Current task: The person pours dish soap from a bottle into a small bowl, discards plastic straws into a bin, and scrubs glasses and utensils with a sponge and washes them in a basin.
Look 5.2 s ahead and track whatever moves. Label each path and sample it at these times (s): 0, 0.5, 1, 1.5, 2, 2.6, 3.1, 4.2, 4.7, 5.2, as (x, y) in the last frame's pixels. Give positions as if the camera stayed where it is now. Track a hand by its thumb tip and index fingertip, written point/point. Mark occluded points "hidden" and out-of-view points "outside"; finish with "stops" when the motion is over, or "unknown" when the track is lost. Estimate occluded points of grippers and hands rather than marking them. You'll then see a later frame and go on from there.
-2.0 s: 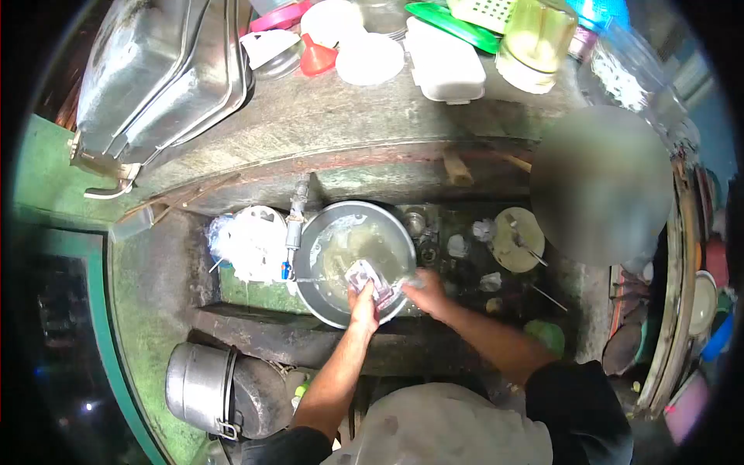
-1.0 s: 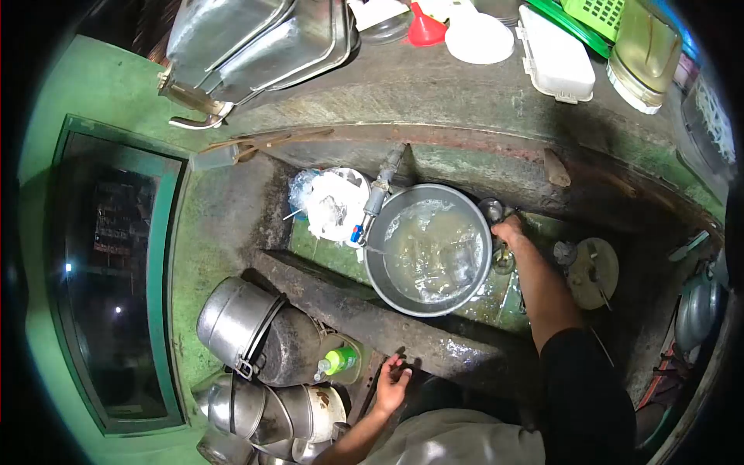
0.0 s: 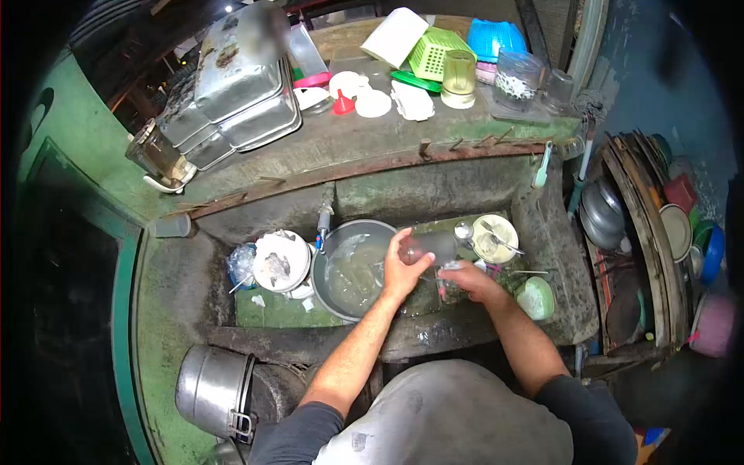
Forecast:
soapy sponge: (451, 269) (455, 274) (512, 272) (536, 291) (500, 247) (402, 273) (427, 286) (541, 250) (445, 307) (525, 249)
clear glass mug: (428, 250) (420, 271) (499, 268) (529, 293) (476, 294) (382, 269) (366, 283) (388, 286) stops
white plastic straw: (530, 272) (530, 272) (530, 272) (530, 272) (530, 272) (530, 272) (530, 272) (532, 237) (383, 305) hidden
left hand: (428, 255)/(407, 229) (391, 258)/(416, 264) (473, 264)/(479, 268) (500, 269)/(505, 277) (480, 290)/(466, 276) (380, 270)/(378, 265) (368, 281)/(357, 282) (476, 307)/(474, 301) (389, 307)/(395, 305) (222, 272)/(228, 278)
right hand: (442, 270)/(440, 276) (452, 298)/(440, 275) (508, 299)/(498, 281) (531, 321)/(519, 300) (497, 241)/(497, 240) (394, 273)/(401, 263) (423, 287)/(426, 287) (539, 256)/(539, 257) (447, 312)/(440, 313) (516, 238)/(525, 249)

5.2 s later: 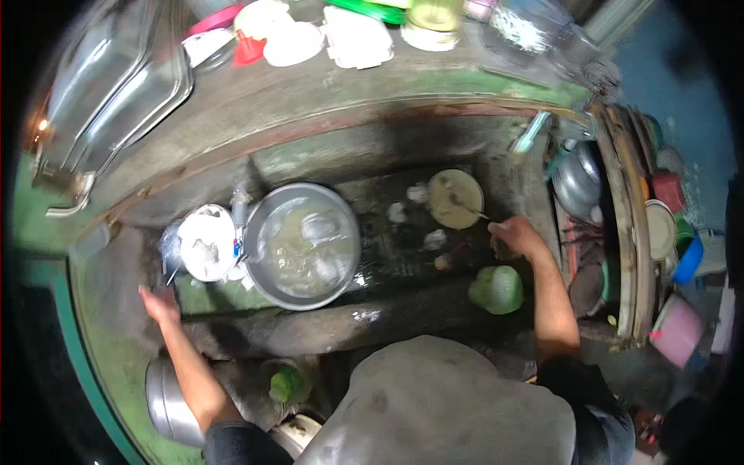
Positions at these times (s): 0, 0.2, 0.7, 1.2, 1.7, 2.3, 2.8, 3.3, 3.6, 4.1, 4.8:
soapy sponge: (499, 243) (503, 239) (502, 247) (502, 256) (500, 268) (406, 300) (375, 305) (420, 317) (460, 311) (484, 313) (328, 271)
clear glass mug with handle: (472, 250) (472, 250) (472, 250) (472, 250) (442, 244) (362, 270) (360, 286) (396, 291) (439, 302) (467, 308) (347, 285)
left hand: (148, 286)/(157, 285) (225, 312)/(223, 305) (354, 376)/(352, 369) (409, 300)/(408, 293) (486, 275)/(468, 238) (326, 286)/(338, 258) (321, 308)/(318, 280) (355, 293)/(366, 288) (423, 310)/(422, 300) (450, 319)/(445, 305) (340, 288)/(347, 270)
right hand: (490, 230)/(498, 242) (497, 228)/(499, 229) (484, 242)/(476, 227) (509, 242)/(499, 221) (496, 254)/(473, 230) (401, 304)/(407, 284) (355, 337)/(342, 305) (404, 334)/(399, 303) (459, 337)/(435, 324) (483, 326)/(466, 320) (344, 256)/(350, 247)

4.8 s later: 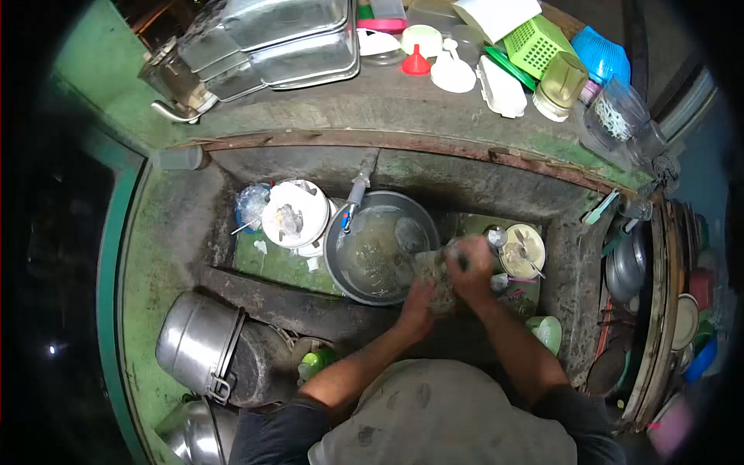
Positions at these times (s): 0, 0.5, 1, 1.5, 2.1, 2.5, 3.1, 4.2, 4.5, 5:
soapy sponge: (432, 263) (396, 257) (476, 289) (484, 299) (513, 295) (528, 282) (482, 302) (477, 240) (473, 307) (539, 297)
clear glass mug with handle: (434, 285) (389, 275) (363, 268) (362, 264) hidden hidden hidden hidden hidden hidden
metal spoon: hidden hidden (478, 271) (481, 274) (498, 305) (512, 310) (491, 280) hidden hidden hidden
metal spoon: hidden hidden hidden hidden hidden hidden hidden (483, 236) (460, 271) (519, 323)
left hand: (432, 283)/(437, 273) (391, 275)/(390, 265) (372, 269)/(373, 270) (387, 274)/(385, 272) (493, 311)/(499, 298) (505, 322)/(510, 307) (474, 307)/(471, 310) (397, 286)/(398, 283) (462, 267)/(463, 258) (513, 327)/(518, 324)
right hand: (451, 255)/(458, 248) (401, 259)/(400, 254) (474, 283)/(481, 274) (485, 294)/(484, 287) (506, 296)/(514, 295) (527, 276)/(528, 274) (484, 287)/(480, 288) (469, 245)/(471, 241) (479, 294)/(477, 290) (532, 294)/(532, 293)

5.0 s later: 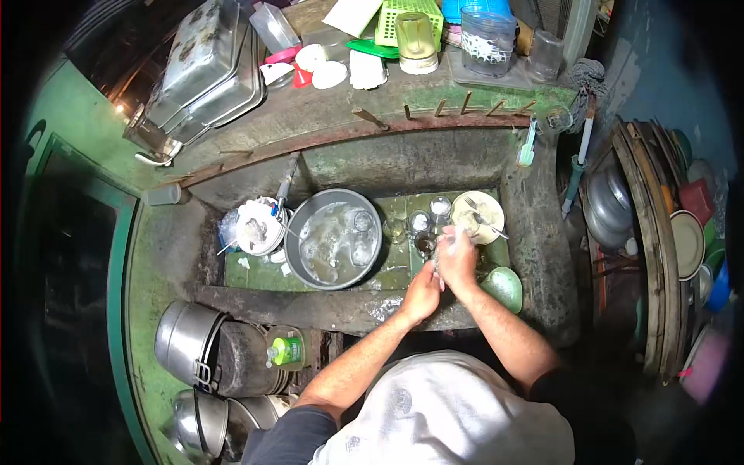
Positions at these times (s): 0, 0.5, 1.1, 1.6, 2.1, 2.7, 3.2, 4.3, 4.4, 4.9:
soapy sponge: (452, 238) (456, 251) (364, 261) (396, 230) (380, 236) (355, 246) hidden (440, 259) (431, 271) (420, 276)
metal spoon: (439, 270) (433, 270) (360, 258) (335, 266) hidden hidden hidden hidden hidden hidden
clear glass mug with handle: (396, 230) (396, 230) (396, 230) hidden hidden (356, 229) (301, 247) (404, 262) (413, 274) (420, 266)
left hand: (436, 275)/(442, 273) (431, 278)/(438, 271) (358, 255)/(366, 261) (318, 260)/(319, 253) (317, 269)/(317, 262) (307, 236)/(311, 229) (295, 252)/(296, 243) (376, 247)/(395, 251) (389, 254)/(408, 261) (381, 241)/(400, 244)
right hand: (441, 236)/(443, 235) (453, 227)/(447, 232) (357, 266)/(357, 270) (394, 236)/(394, 228) (397, 240)/(400, 237) (351, 246)/(356, 240) (297, 246)/(303, 242) (425, 293)/(422, 266) (429, 304)/(411, 278) (421, 297)/(398, 271)

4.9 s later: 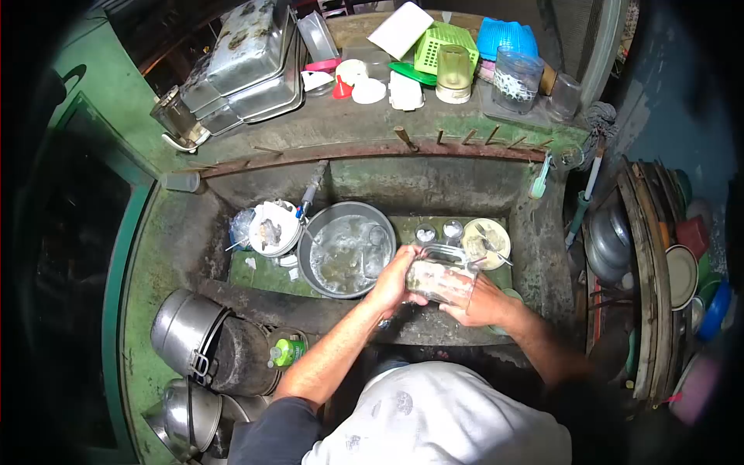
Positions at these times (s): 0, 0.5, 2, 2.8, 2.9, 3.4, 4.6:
soapy sponge: (444, 285) (417, 273) (365, 249) (418, 286) (419, 287) (434, 258) (333, 243)
clear glass mug with handle: (442, 277) (412, 271) (340, 240) (343, 265) (340, 263) hidden hidden
glass mug with brown residue: (436, 262) (436, 262) (436, 262) (436, 262) (431, 264) (420, 270) (317, 240)
left hand: (411, 250)/(426, 255) (390, 250)/(398, 252) (348, 247)/(349, 245) (352, 276)/(338, 263) (352, 276)/(339, 262) (346, 266)/(336, 255) (307, 238)/(306, 228)
right hand: (442, 305)/(426, 278) (410, 298)/(400, 272) (355, 245)/(371, 240) (429, 273)/(431, 277) (431, 275)/(435, 279) (424, 257)/(430, 260) (321, 249)/(328, 244)

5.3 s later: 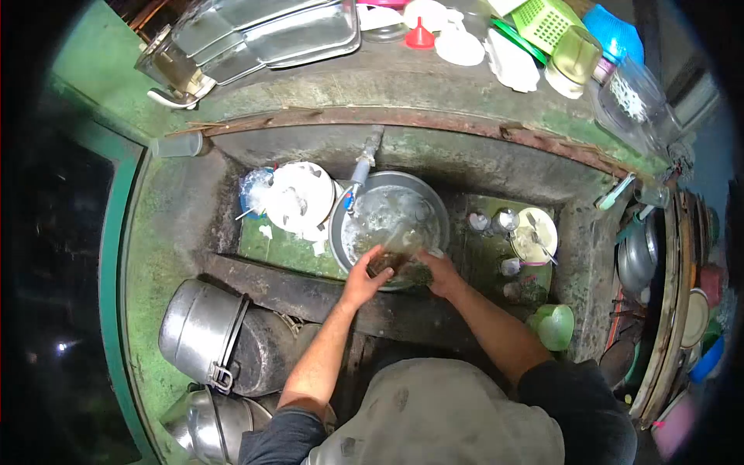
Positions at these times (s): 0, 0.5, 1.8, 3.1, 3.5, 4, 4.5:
soapy sponge: (432, 256) (474, 297) (379, 240) (560, 345) (595, 344) (582, 337) (558, 337)
glass mug with brown residue: (399, 258) (461, 275) (358, 228) (544, 344) (583, 336) (571, 339) (553, 337)
left hand: (390, 269)/(380, 248) (456, 298)/(441, 266) (340, 225)/(351, 226) (525, 308)/(532, 325) (565, 333)/(558, 309) (554, 322)/(553, 318) (530, 310)/(535, 314)
right hand: (416, 254)/(415, 251) (469, 294)/(465, 284) (368, 240)/(374, 239) (559, 367)/(550, 354) (582, 356)/(597, 334) (566, 362)/(572, 342) (553, 359)/(554, 338)

